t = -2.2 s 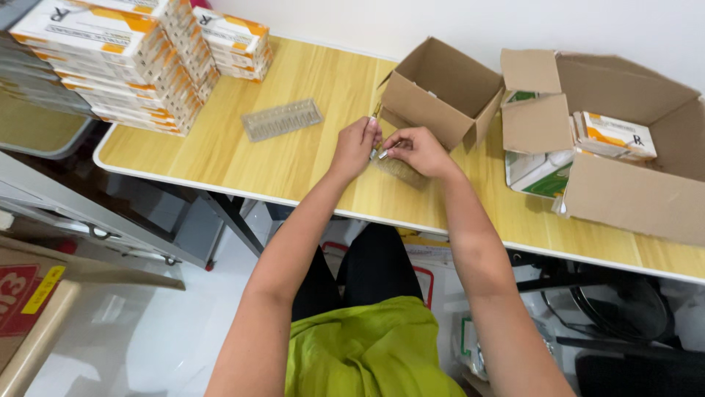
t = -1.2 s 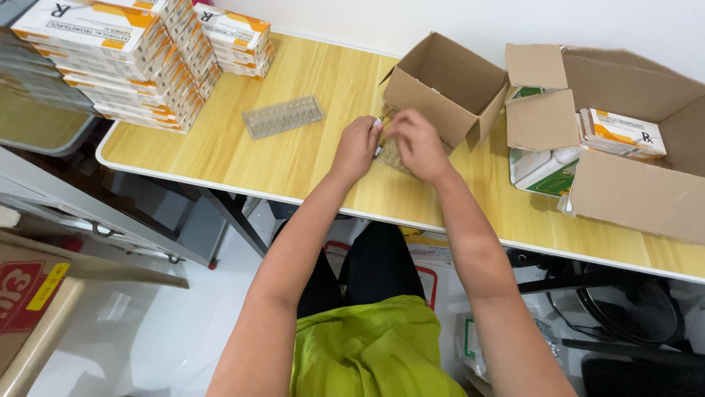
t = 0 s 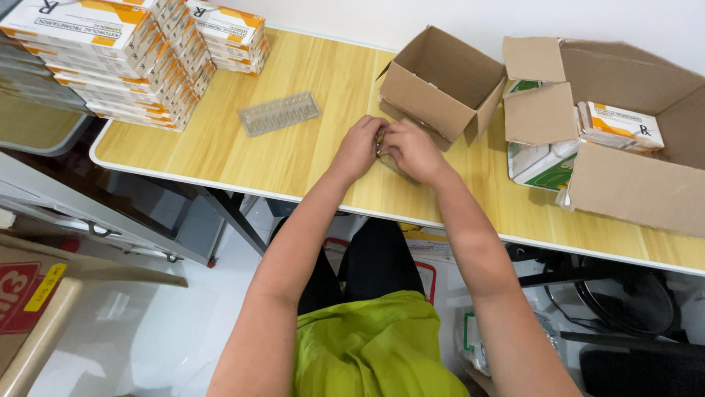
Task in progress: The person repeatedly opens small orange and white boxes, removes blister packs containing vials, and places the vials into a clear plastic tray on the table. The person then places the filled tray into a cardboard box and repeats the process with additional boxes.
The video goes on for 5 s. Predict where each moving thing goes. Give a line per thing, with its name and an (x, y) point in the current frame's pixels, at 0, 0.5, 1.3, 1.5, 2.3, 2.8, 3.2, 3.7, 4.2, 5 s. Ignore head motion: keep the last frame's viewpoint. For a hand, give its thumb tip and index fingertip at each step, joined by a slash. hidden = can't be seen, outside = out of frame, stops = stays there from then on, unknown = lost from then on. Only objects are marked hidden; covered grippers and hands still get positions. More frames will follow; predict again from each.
small amber vial with white label: hidden hidden hidden hidden (440, 102) (397, 150) (388, 157) (389, 154) (388, 155) hidden
small amber vial with white label: hidden hidden hidden hidden (388, 88) (386, 123) (386, 122) (386, 123) (389, 122) (404, 148)
left hand: (378, 139)/(386, 126) (376, 122)/(385, 112) (420, 92)/(418, 94) (421, 90)/(419, 91) (389, 89)/(388, 86) (384, 124)/(382, 121) (384, 123)/(382, 122) (384, 124)/(383, 123) (386, 125)/(383, 124) (391, 137)/(394, 129)
right hand: (388, 152)/(383, 149) (411, 132)/(396, 129) (433, 87)/(429, 97) (434, 90)/(431, 98) (441, 107)/(441, 95) (403, 156)/(402, 151) (393, 166)/(390, 158) (398, 161)/(392, 158) (393, 162)/(391, 159) (411, 144)/(407, 142)

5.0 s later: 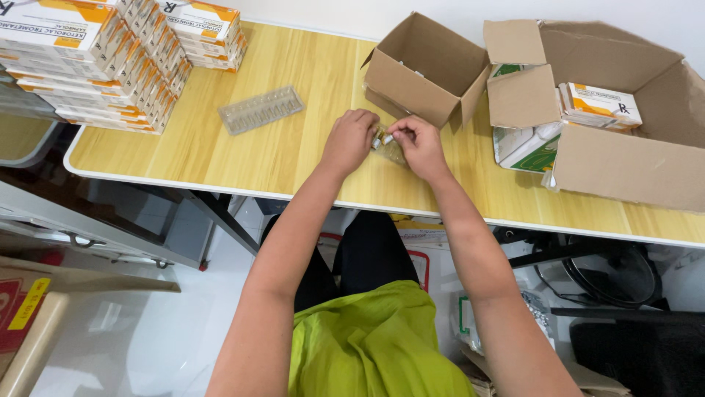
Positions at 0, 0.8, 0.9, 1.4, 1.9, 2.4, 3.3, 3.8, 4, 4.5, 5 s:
small amber vial with white label: (388, 139) (377, 147) (375, 144) (378, 148) (381, 152) (383, 157) hidden hidden hidden hidden hidden
small amber vial with white label: hidden hidden hidden hidden hidden (441, 31) (376, 155) (375, 149) stops
small amber vial with white label: hidden hidden hidden hidden hidden (398, 25) (364, 110) (376, 112) (385, 121) (378, 155) (375, 156)
left hand: (374, 129)/(377, 120) (369, 132)/(378, 125) (369, 125)/(378, 115) (405, 73)/(402, 71) (402, 82)/(399, 82) (409, 19)/(409, 21) (367, 101)/(365, 103) (378, 104)/(378, 104) (387, 110)/(388, 114) (377, 119)/(377, 113) (376, 120)/(378, 114)
right hand: (394, 134)/(391, 132) (389, 162)/(376, 151) (394, 156)/(377, 142) (415, 75)/(415, 77) (415, 85)/(414, 89) (444, 39)/(441, 22) (388, 155)/(372, 154) (394, 126)/(395, 111) (393, 127)/(391, 116) (387, 152)/(384, 150) (397, 153)/(382, 154)

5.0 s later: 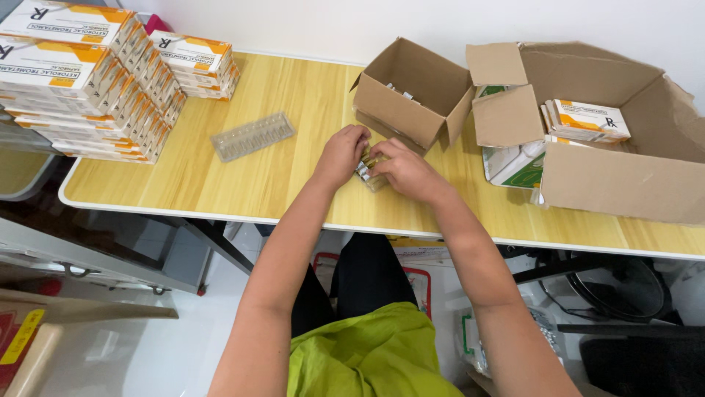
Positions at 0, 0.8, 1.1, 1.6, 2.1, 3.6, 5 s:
small amber vial with white label: hidden hidden hidden (401, 33) (356, 130) (373, 187) (384, 183)
left hand: (364, 142)/(366, 136) (393, 103)/(387, 102) (389, 101)/(388, 102) (397, 46)/(394, 43) (357, 128)/(359, 127) (371, 153)/(369, 146) (590, 187)/(569, 169)
right hand: (385, 173)/(371, 174) (400, 97)/(403, 103) (404, 98)/(403, 107) (402, 92)/(399, 88) (370, 178)/(363, 172) (382, 186)/(376, 184) (579, 180)/(566, 156)

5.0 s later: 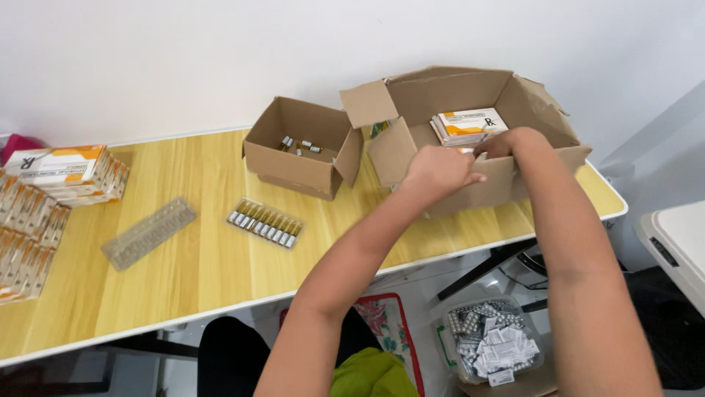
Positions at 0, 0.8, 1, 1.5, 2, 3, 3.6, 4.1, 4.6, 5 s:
clear plastic vial tray: (264, 223) (264, 223) (264, 223) (264, 223) (251, 214) (256, 246) hidden hidden hidden hidden
orange and white medicine box: (471, 152) (465, 108) (495, 51) (231, 181) (191, 263) (199, 264) (213, 245) (234, 198) (226, 200) (221, 203)
left hand: (482, 181)/(461, 168) (476, 174)/(457, 160) (475, 150)/(457, 109) (259, 204)/(215, 156) (207, 282)/(198, 226) (215, 286)/(232, 225) (237, 256)/(226, 193) (269, 205)/(213, 164) (264, 206)/(204, 169) (264, 204)/(203, 170)
right hand: (483, 168)/(468, 148) (479, 119)/(482, 102) (493, 61)/(510, 54) (282, 236)/(273, 189) (264, 231)/(258, 209) (264, 266)/(243, 249) (252, 221)/(244, 209) (256, 176)/(254, 168) (247, 170)/(247, 170) (240, 179)/(239, 175)

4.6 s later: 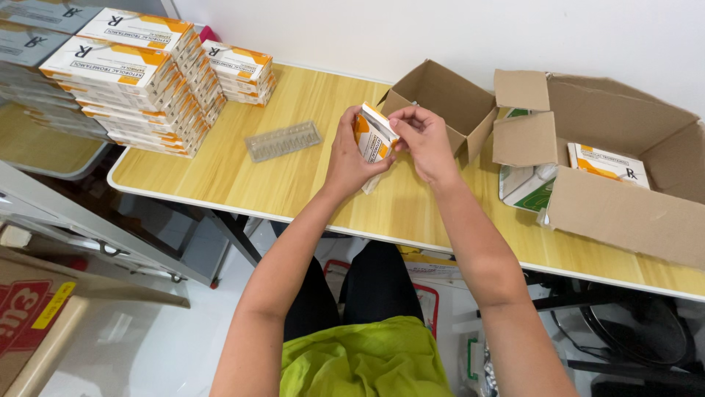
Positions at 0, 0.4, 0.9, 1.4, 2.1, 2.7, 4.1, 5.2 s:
clear plastic vial tray: (283, 141) (283, 141) (283, 141) (283, 141) (283, 141) (283, 141) (317, 133) (347, 135)
orange and white medicine box: (373, 138) (371, 139) (368, 140) (363, 140) (343, 102) (256, 51) (234, 50) (234, 50)
left hand: (392, 158)/(360, 107) (394, 156)/(360, 107) (391, 158)/(357, 108) (390, 157)/(348, 105) (352, 127)/(357, 100) (270, 74)/(262, 61) (326, 149)/(313, 122) (358, 154)/(358, 114)
right hand: (393, 121)/(392, 121) (386, 126)/(385, 122) (380, 128)/(381, 122) (375, 130)/(384, 131) (383, 116)/(388, 112) (349, 161)/(351, 152) (355, 149)/(358, 148) (375, 147)/(371, 133)

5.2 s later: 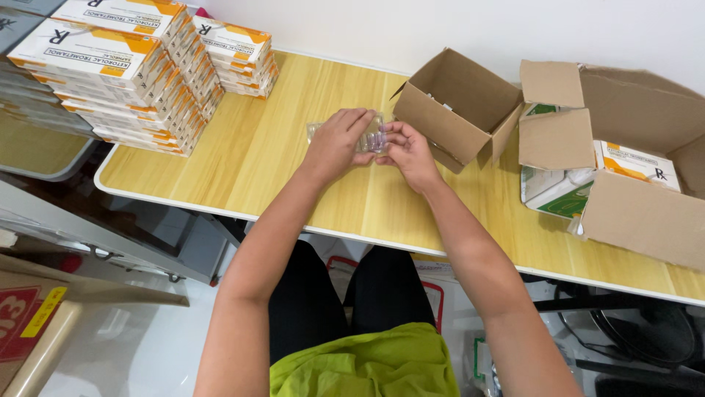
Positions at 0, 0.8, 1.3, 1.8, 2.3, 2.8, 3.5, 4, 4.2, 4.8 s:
clear plastic vial tray: (359, 135) (355, 153) (363, 157) (358, 173) (334, 144) (310, 152) stops
clear plastic vial tray: (368, 139) (369, 157) (375, 160) (362, 177) (365, 163) (369, 161) (380, 156) stops
left hand: (370, 155)/(372, 112) (376, 172)/(368, 135) (381, 175)/(376, 142) (378, 169)/(361, 156) (334, 106)/(344, 110) (305, 117)/(293, 110) (397, 77)/(390, 73) (446, 109)/(443, 108) (447, 109)/(444, 106) (458, 102)/(455, 93)
right hand: (387, 146)/(383, 131) (381, 150)/(379, 146) (382, 151)/(378, 144) (386, 152)/(378, 146) (389, 153)/(378, 147) (406, 150)/(402, 142) (451, 134)/(454, 128) stops

